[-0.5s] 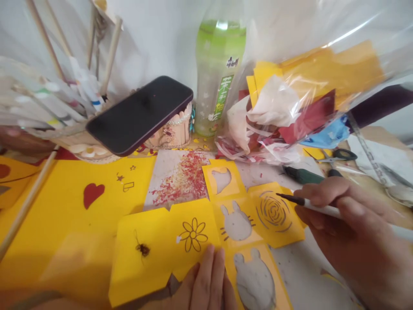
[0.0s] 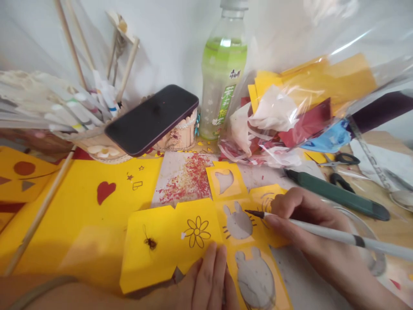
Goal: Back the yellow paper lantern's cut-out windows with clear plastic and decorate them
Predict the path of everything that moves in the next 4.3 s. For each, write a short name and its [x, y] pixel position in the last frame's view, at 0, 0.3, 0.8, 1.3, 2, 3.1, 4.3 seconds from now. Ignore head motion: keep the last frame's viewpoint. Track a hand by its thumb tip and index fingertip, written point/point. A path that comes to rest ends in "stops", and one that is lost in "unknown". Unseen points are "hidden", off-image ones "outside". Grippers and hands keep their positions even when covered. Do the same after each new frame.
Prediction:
white brush pen with black tip: [328, 233] [322, 236] [301, 241] [298, 239] [303, 240] [300, 237] [318, 233]
left hand: [234, 282]/[228, 272] [233, 287]/[226, 275] [230, 276]/[228, 270] [244, 266]/[227, 271] [236, 267]/[228, 273] [227, 273]/[227, 271] [229, 272]/[228, 274]
right hand: [264, 212]/[285, 223] [263, 215]/[283, 231] [251, 219]/[270, 234] [251, 221]/[269, 238] [253, 219]/[271, 237] [251, 215]/[268, 235] [264, 211]/[287, 229]

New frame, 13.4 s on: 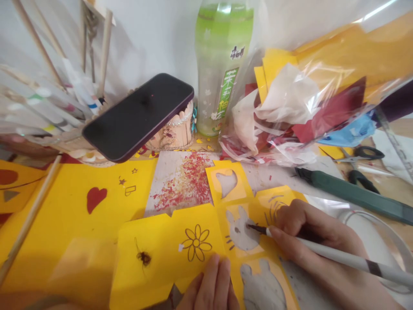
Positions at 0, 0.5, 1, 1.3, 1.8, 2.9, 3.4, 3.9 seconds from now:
white brush pen with black tip: [337, 256] [336, 256] [336, 255] [336, 255] [336, 256] [336, 256] [343, 256] [322, 274]
right hand: [270, 224]/[291, 243] [270, 225]/[293, 244] [270, 226]/[293, 245] [270, 226]/[293, 243] [269, 226]/[295, 247] [268, 226]/[295, 244] [295, 218]/[314, 248] [262, 240]/[293, 264]

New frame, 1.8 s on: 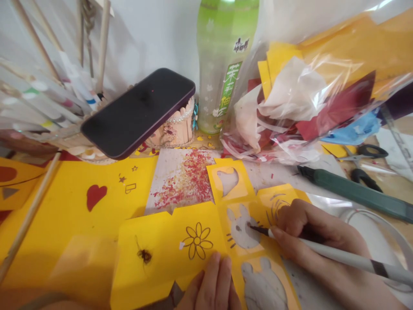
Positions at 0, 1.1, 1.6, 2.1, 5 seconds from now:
white brush pen with black tip: [339, 256] [340, 256] [348, 256] [325, 273] [337, 260]
right hand: [271, 225]/[298, 246] [270, 225]/[297, 243] [298, 217]/[317, 247] [264, 239]/[295, 263] [271, 226]/[300, 245]

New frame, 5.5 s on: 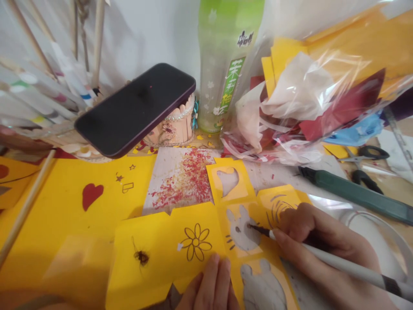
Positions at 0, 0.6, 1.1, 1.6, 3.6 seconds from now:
right hand: [270, 228]/[297, 248] [270, 225]/[288, 240] [270, 227]/[291, 246] [272, 227]/[295, 245] [286, 226]/[312, 246]

